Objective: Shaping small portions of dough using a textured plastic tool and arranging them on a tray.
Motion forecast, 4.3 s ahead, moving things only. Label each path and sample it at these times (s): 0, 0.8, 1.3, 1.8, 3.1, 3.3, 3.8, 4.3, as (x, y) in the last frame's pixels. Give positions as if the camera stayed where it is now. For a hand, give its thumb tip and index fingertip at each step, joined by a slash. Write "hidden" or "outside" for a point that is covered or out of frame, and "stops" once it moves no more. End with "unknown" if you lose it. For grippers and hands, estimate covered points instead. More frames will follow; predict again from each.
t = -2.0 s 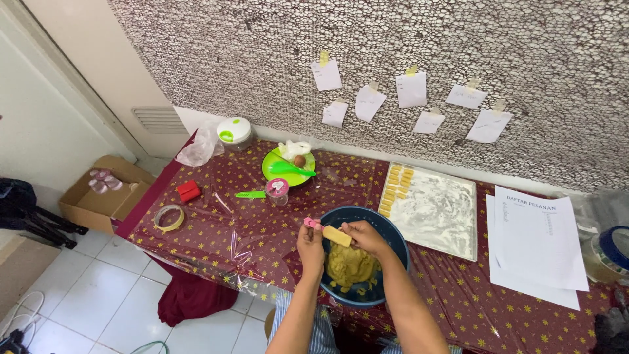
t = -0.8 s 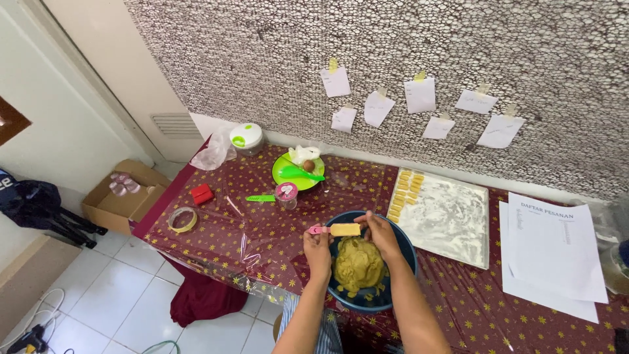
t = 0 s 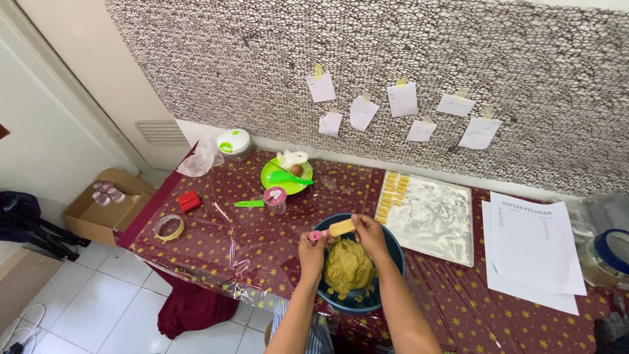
left hand: (325, 232)/(319, 233) (332, 238)/(333, 232) stops
right hand: (354, 215)/(349, 218) (346, 224)/(348, 223) (347, 224)/(349, 221) (350, 218)/(347, 220) (357, 215)/(350, 222) (359, 214)/(352, 224) (365, 207)/(350, 217) (353, 220)/(352, 223)

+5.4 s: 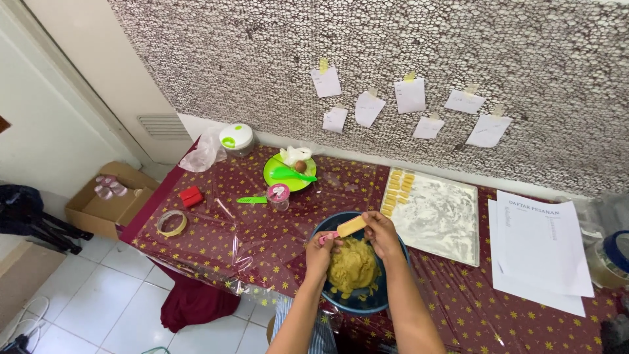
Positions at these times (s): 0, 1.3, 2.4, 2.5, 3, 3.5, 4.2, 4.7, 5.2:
right hand: (364, 213)/(363, 216) (358, 217)/(359, 217) (348, 222)/(349, 224) (351, 220)/(351, 222) (355, 215)/(355, 221) (358, 213)/(355, 220) (371, 207)/(360, 215) (368, 207)/(358, 222) (367, 207)/(358, 225)

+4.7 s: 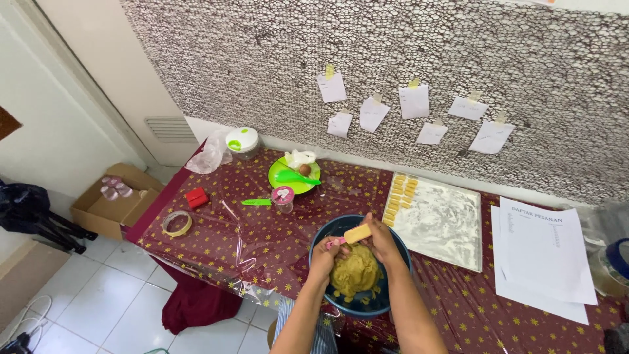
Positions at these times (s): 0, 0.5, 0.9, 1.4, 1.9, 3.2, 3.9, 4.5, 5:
pink ridged plastic paddle: (345, 239) (344, 239) (345, 240) (345, 237) (333, 229) (339, 225) stops
small portion of yellow dough: (358, 233) (357, 233) (358, 234) (357, 232) (341, 220) (347, 215) (349, 215) (349, 219) (351, 221)
left hand: (337, 241)/(343, 240) (336, 241)/(343, 240) (338, 241)/(343, 240) (338, 239)/(344, 239) (326, 231)/(329, 232) (331, 235)/(335, 227) stops
right hand: (372, 212)/(362, 227) (371, 211)/(362, 229) (368, 213)/(363, 228) (361, 217)/(359, 231) (352, 222)/(353, 234) (337, 229)/(357, 206) (349, 221)/(358, 201) (369, 216)/(359, 210) (367, 215)/(364, 216)

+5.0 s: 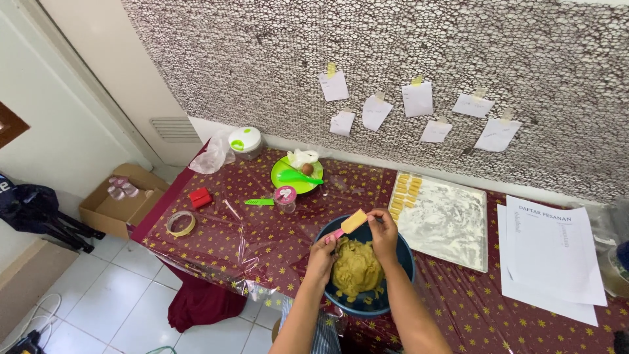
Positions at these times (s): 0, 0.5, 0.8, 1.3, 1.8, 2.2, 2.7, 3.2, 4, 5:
pink ridged plastic paddle: (344, 229) (337, 225) (330, 221) (336, 219) (340, 214) (337, 216) (354, 226) (357, 227) stops
small portion of yellow dough: (354, 221) (345, 215) (336, 210) (341, 207) (337, 202) (335, 205) (357, 215) (362, 216) stops
left hand: (335, 234)/(342, 231) (328, 233)/(334, 231) (322, 228)/(327, 230) (332, 229)/(333, 228) (344, 224)/(341, 218) (340, 225)/(338, 220) (353, 236)/(356, 232) (354, 237)/(358, 232) stops
right hand: (369, 216)/(367, 217) (366, 219)/(359, 220) (349, 246)/(353, 243) (354, 247)/(352, 246) (372, 221)/(363, 219) (390, 206)/(375, 209) (353, 229)/(358, 214) (352, 230)/(362, 207) (352, 233)/(360, 209) (357, 226)/(360, 209)

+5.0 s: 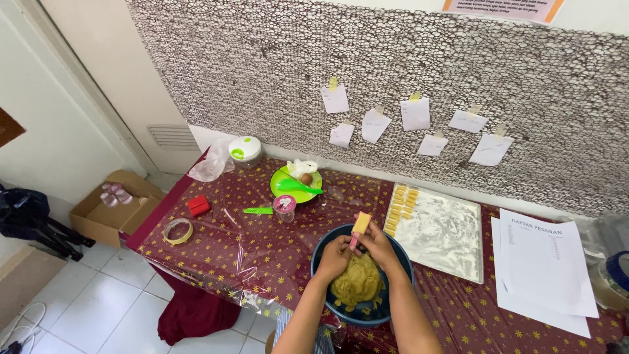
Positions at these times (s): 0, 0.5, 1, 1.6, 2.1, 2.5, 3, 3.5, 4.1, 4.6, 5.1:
small portion of yellow dough: (362, 223) (363, 224) (365, 224) (366, 222) (365, 224) (368, 222) (369, 223) (362, 220) (369, 221) (373, 221) (378, 223)
right hand: (355, 234)/(358, 217) (353, 234)/(357, 216) (363, 226)/(362, 216) (360, 230)/(365, 213) (357, 233)/(365, 213) (362, 228)/(365, 211) (370, 221)/(368, 210) (359, 226)/(385, 201) (368, 221)/(386, 202) (376, 217)/(377, 208) (385, 216)/(375, 229)

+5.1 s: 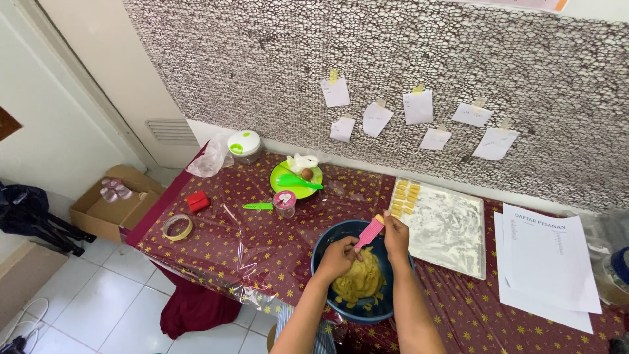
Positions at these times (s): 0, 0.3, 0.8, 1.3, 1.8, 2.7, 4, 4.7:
small portion of yellow dough: (379, 218) (384, 219) (381, 219) (377, 219) (395, 215) (411, 216) stops
right hand: (386, 211)/(376, 224) (392, 211)/(380, 218) (389, 211)/(380, 220) (380, 214)/(376, 219) (402, 210)/(400, 215) (414, 218)/(413, 216) (413, 216)/(412, 216) (420, 220)/(417, 212)

